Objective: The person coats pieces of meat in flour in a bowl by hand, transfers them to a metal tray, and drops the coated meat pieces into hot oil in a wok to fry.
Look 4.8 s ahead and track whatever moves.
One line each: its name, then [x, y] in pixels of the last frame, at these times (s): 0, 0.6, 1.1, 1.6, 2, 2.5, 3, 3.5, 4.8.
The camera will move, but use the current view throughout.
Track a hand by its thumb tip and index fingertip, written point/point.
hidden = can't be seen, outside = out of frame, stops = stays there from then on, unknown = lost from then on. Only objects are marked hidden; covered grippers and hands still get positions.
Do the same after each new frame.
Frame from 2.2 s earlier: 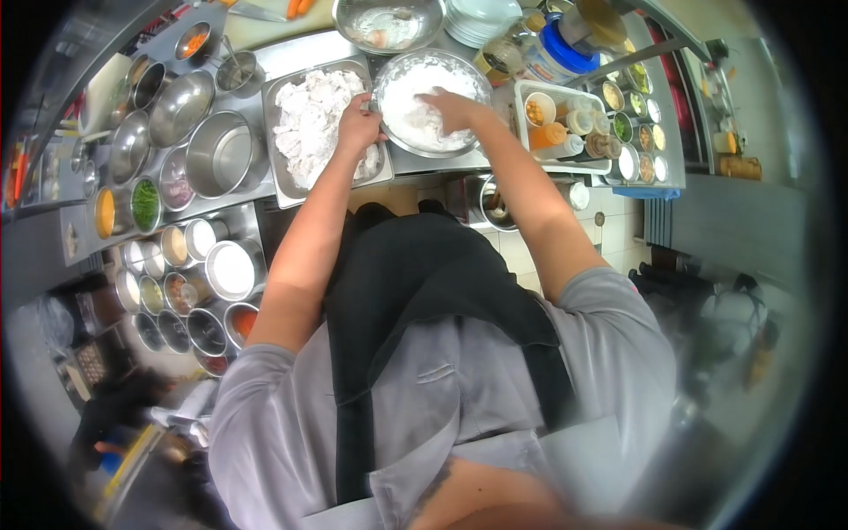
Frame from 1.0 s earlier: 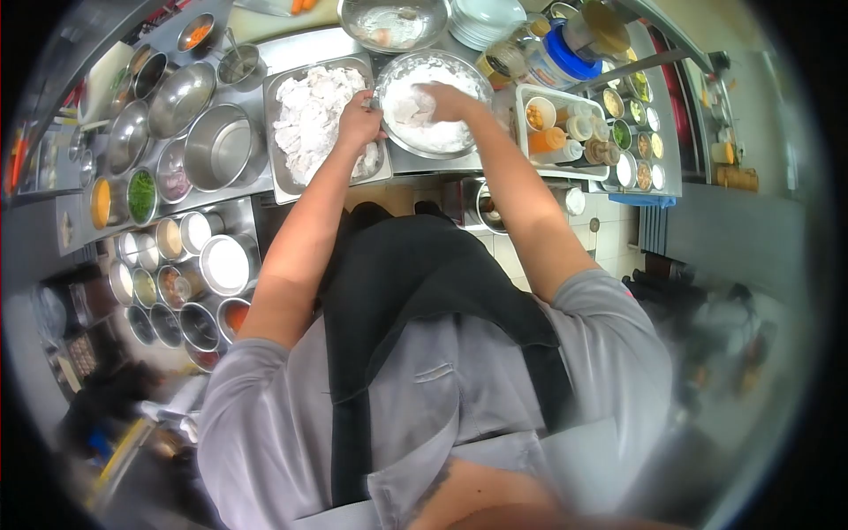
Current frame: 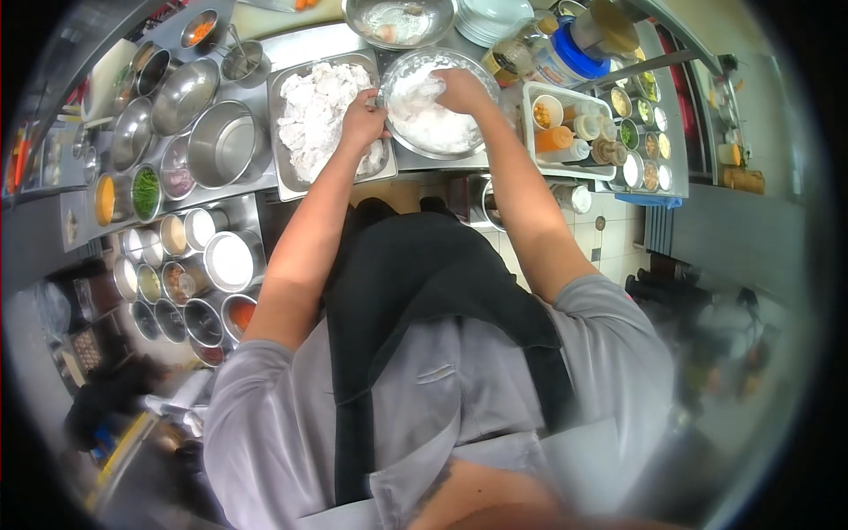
handful of floured meat pieces: [424, 95] [418, 100] [431, 102] [440, 97] [441, 102] [450, 96] [431, 112] [425, 103] [305, 143]
left hand: [387, 111]/[379, 94] [387, 112]/[379, 95] [384, 114]/[378, 96] [387, 113]/[379, 96] [385, 113]/[378, 94] [387, 112]/[380, 94] [387, 111]/[380, 94] [389, 111]/[381, 94] [293, 194]/[298, 205]
right hand: [441, 97]/[430, 77] [437, 99]/[426, 82] [447, 106]/[440, 83] [458, 97]/[455, 76] [457, 110]/[455, 92] [462, 100]/[466, 83] [453, 116]/[441, 115] [442, 114]/[433, 85] [324, 145]/[304, 140]

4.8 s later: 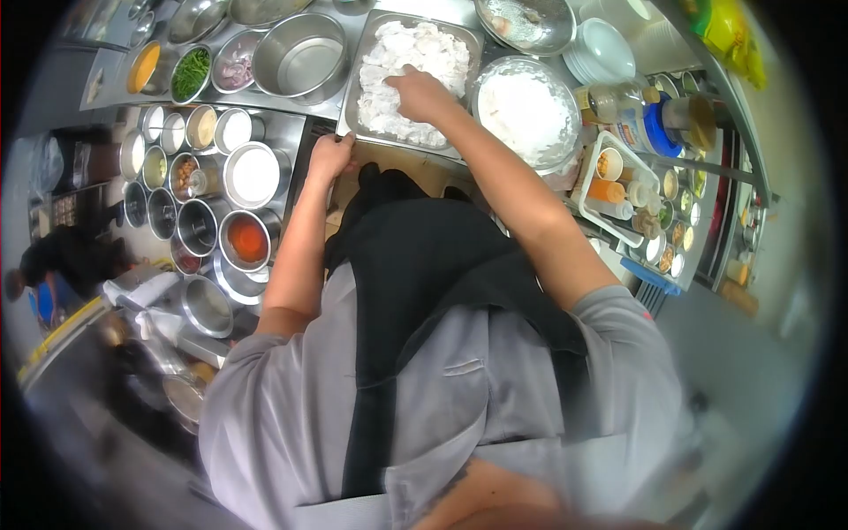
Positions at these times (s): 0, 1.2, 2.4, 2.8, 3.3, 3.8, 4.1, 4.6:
small clump of floured meat: hidden [497, 102] [509, 97] [490, 72] [429, 81] hidden hidden hidden
left hand: [352, 134]/[351, 146] [478, 114]/[465, 121] [482, 109]/[467, 115] [473, 129]/[454, 141] [427, 144]/[409, 159] [432, 135]/[418, 146] [414, 136]/[406, 151] [428, 132]/[417, 147]
right hand: [407, 101]/[389, 86] [500, 114]/[508, 88] [507, 106]/[517, 86] [495, 84]/[496, 60] [446, 91]/[429, 75] [534, 15]/[531, 13] [514, 17]/[510, 6] [505, 31]/[503, 15]

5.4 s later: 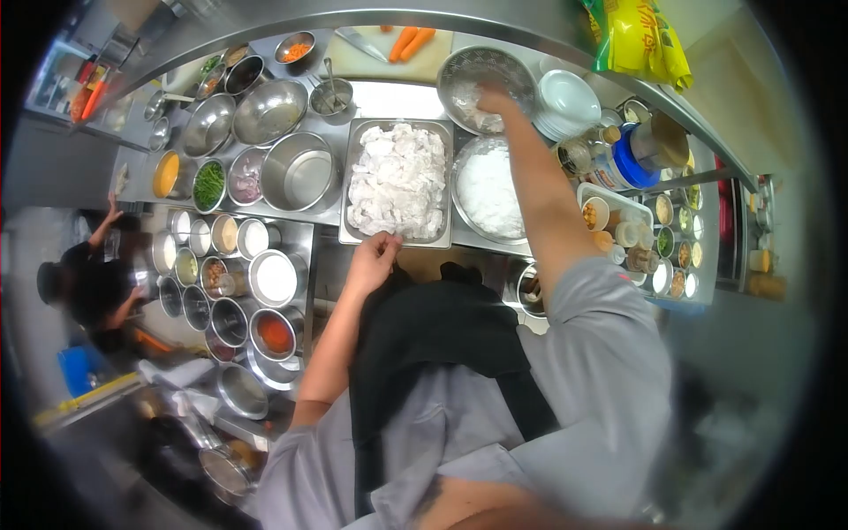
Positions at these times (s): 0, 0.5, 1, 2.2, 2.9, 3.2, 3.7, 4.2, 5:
handful of raw meat pieces: [481, 102] [489, 117] [503, 102] [491, 178] [497, 189] [490, 192] [477, 185] [489, 179] [493, 182]
left hand: [399, 239]/[395, 253] [410, 234]/[407, 249] [416, 241]/[411, 255] [464, 208]/[458, 200] [462, 207]/[452, 195] stops
right hand: [479, 103]/[476, 85] [495, 128]/[484, 108] [496, 103]/[498, 91] [499, 193]/[493, 164] [507, 205]/[493, 170] [505, 209]/[501, 175] [481, 204]/[485, 168] [502, 185]/[498, 159] [512, 185]/[493, 173]

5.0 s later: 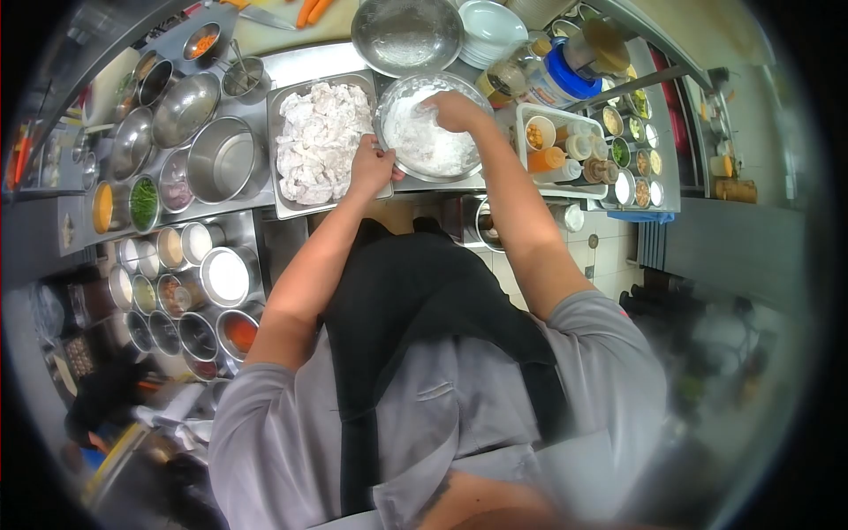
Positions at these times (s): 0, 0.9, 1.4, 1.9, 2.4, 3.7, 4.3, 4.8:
handful of raw meat pieces: [423, 117] [429, 113] [417, 122] [420, 125] [432, 118] [420, 143] [452, 116] [442, 70]
left hand: [394, 150]/[382, 141] [394, 151]/[382, 141] [392, 150]/[381, 138] [392, 149]/[380, 139] [390, 149]/[380, 139] [400, 159]/[395, 164] [410, 160]/[404, 164] [393, 176]/[390, 169]
right hand: [444, 116]/[421, 109] [451, 113]/[442, 95] [431, 122]/[422, 106] [422, 127]/[421, 98] [432, 124]/[434, 106] [428, 158]/[420, 134] [461, 121]/[446, 102] [452, 79]/[440, 49]

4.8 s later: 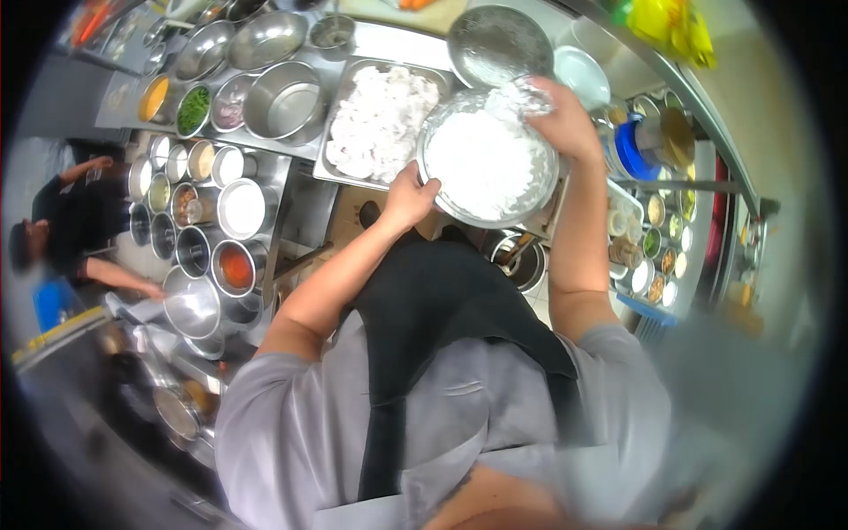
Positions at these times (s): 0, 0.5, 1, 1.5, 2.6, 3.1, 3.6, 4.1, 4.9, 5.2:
steel bowl of flour: [486, 158] [326, 156] outside hidden hidden hidden hidden hidden hidden hidden
handful of raw meat pieces: [519, 101] [421, 74] [420, 97] hidden hidden hidden hidden hidden hidden hidden
left hand: [436, 180]/[435, 172] [273, 205]/[273, 187] outside outside [282, 279]/[287, 276] [303, 427]/[307, 422] [353, 478]/[353, 472] [304, 467]/[306, 463] [282, 460]/[287, 456] [289, 454]/[294, 448]
right hand: [525, 114]/[525, 80] [424, 85]/[425, 67] [420, 105]/[430, 88] [426, 116]/[416, 105] [420, 91]/[417, 92] [209, 340]/[202, 338] [233, 455]/[237, 443] [248, 435]/[246, 430] stops

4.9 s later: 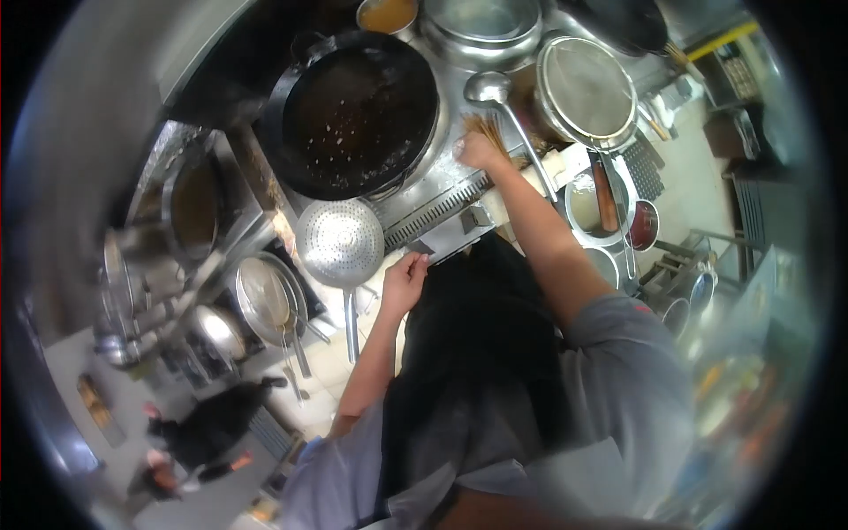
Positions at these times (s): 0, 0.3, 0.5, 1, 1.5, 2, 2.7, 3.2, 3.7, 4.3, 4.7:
long steel ladle with wooden grip: [521, 136] [521, 136] [521, 136] [521, 136] [521, 136] [521, 136] [522, 138] [470, 137] [454, 89] [468, 49] [458, 68]
left hand: [425, 258]/[424, 266] [424, 266]/[425, 273] [432, 269]/[434, 275] [415, 267]/[418, 276] [416, 226]/[419, 249] [572, 174]/[568, 167] [585, 178]/[577, 174] [495, 157]/[493, 168] [483, 122]/[470, 117] [500, 58]/[501, 61] [477, 74]/[490, 80]
right hand: [455, 156]/[461, 151] [463, 156]/[470, 153] [468, 159]/[474, 158] [463, 159]/[461, 163] [470, 88]/[471, 87] [478, 31]/[470, 36] [476, 58]/[468, 65] [506, 53]/[495, 56] [511, 104]/[500, 106] [494, 110]/[483, 110] [489, 98]/[482, 94]

